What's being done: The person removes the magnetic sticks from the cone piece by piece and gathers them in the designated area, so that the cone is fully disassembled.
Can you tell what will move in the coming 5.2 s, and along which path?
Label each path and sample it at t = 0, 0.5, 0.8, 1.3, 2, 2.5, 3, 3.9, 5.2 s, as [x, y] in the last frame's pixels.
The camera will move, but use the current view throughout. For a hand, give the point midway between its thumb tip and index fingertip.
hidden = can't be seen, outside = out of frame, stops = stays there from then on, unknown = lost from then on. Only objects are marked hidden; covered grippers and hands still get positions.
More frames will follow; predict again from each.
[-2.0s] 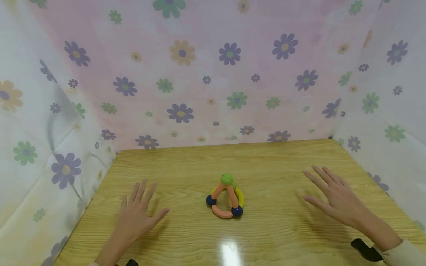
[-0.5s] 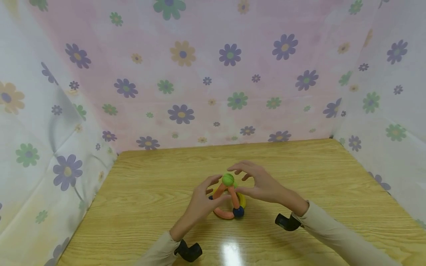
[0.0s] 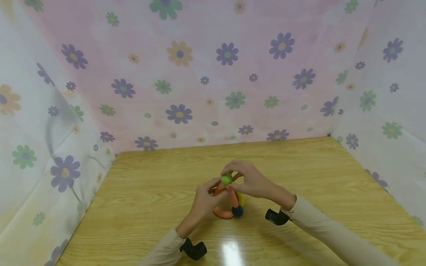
green magnetic ball: [226, 179] [226, 179] [226, 179] [226, 179] [229, 174] [243, 167] [255, 167] [256, 169] [256, 171]
right hand: [227, 182] [227, 182] [227, 182] [227, 182] [231, 175] [243, 168] [256, 169] [257, 169] [260, 170]

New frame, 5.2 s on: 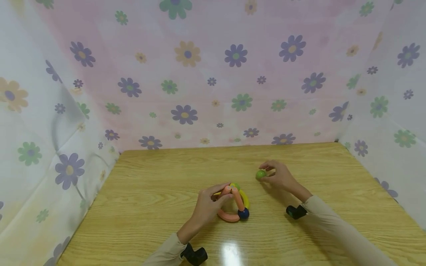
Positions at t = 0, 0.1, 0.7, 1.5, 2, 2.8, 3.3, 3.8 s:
straight orange magnetic stick: [239, 199] [239, 199] [239, 199] [239, 199] [240, 200] [245, 200] [252, 204] [259, 212]
straight orange magnetic stick: [226, 191] [226, 191] [227, 194] [226, 192] [222, 197] [205, 201] [200, 205] [197, 210]
left hand: [235, 190] [235, 190] [238, 191] [233, 191] [229, 191] [207, 196] [200, 202] [197, 210]
right hand: [265, 174] [266, 173] [258, 176] [240, 193] [240, 195] [246, 197] [255, 202] [265, 215]

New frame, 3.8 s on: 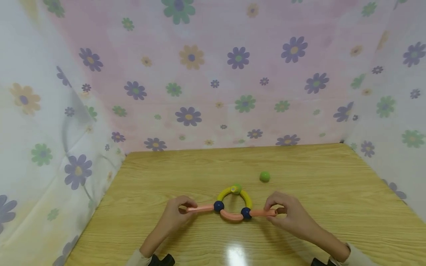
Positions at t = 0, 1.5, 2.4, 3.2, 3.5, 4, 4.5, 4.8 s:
straight yellow magnetic stick: [234, 189] [234, 189] [234, 190] [243, 182] [250, 184] [255, 195] [256, 202] [256, 204]
straight orange magnetic stick: [263, 213] [265, 230] [265, 230] [260, 235] [248, 245] [233, 249] [226, 250] [224, 250]
straight orange magnetic stick: [200, 209] [203, 211] [203, 211] [198, 208] [198, 198] [198, 195] [199, 191] [200, 191]
ring of curved magnetic sticks and balls: [234, 205] [234, 205] [235, 205] [234, 205] [231, 207] [229, 211] stops
left hand: [201, 211] [226, 211] [244, 207] [247, 205] [244, 209] [243, 213] stops
right hand: [269, 215] [259, 213] [233, 192] [244, 183] [251, 185] [258, 196] [260, 204] [260, 205]

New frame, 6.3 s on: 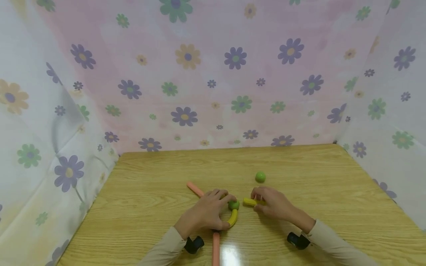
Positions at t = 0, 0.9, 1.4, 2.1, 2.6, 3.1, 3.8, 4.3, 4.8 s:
straight yellow magnetic stick: [254, 202] [277, 191] [285, 184] [286, 177] stops
straight orange magnetic stick: [216, 250] [216, 250] [216, 250] [216, 250] [216, 250] [219, 251] [234, 251] [246, 245] [252, 236]
straight orange magnetic stick: [196, 189] [196, 189] [196, 189] [196, 189] [196, 189] [195, 191] [188, 200] [181, 212] [177, 221]
left hand: [238, 214] [238, 214] [237, 214] [238, 214] [238, 214] [238, 213] [237, 210] [235, 208] [234, 205]
right hand: [257, 205] [280, 193] [290, 186] [291, 178] [290, 176] [293, 176] [288, 180] [273, 191] [260, 207]

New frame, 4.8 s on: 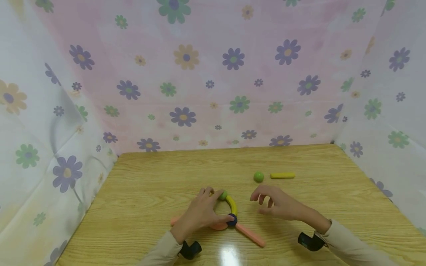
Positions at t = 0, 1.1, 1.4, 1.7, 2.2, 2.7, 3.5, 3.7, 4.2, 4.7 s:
straight orange magnetic stick: [250, 235] [253, 212] [252, 209] [252, 206] [253, 206] [259, 203] [278, 194] [282, 193] [286, 188] [288, 185]
straight orange magnetic stick: [176, 221] [197, 249] [200, 251] [208, 253] [212, 253] [214, 253] [214, 253] [214, 253] [214, 253] [220, 254]
left hand: [233, 205] [232, 215] [237, 218] [238, 219] [239, 218] [239, 216] stops
right hand: [258, 206] [254, 213] [255, 210] [254, 209] [255, 210] [261, 205] [280, 196] [283, 194] [289, 189] [291, 186]

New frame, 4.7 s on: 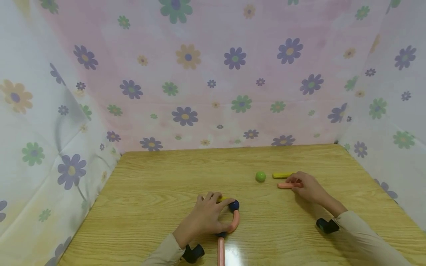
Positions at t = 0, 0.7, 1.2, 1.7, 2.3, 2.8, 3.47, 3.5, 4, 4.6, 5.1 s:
straight orange magnetic stick: [221, 253] [235, 254] [242, 253] [246, 252] [253, 237] [251, 229] [252, 216] [252, 216] [252, 216] [264, 206] [278, 203]
ring of curved magnetic sticks and balls: [222, 215] [222, 216] [221, 218] [220, 219] [218, 220] [218, 222] stops
left hand: [240, 214] [236, 213] [234, 212] [237, 217] [231, 215] [232, 219] [239, 226] stops
right hand: [293, 186] [297, 185] [290, 183] [275, 194] [256, 216] [251, 228] [255, 218] [255, 218] [255, 220] [266, 208] [282, 205]

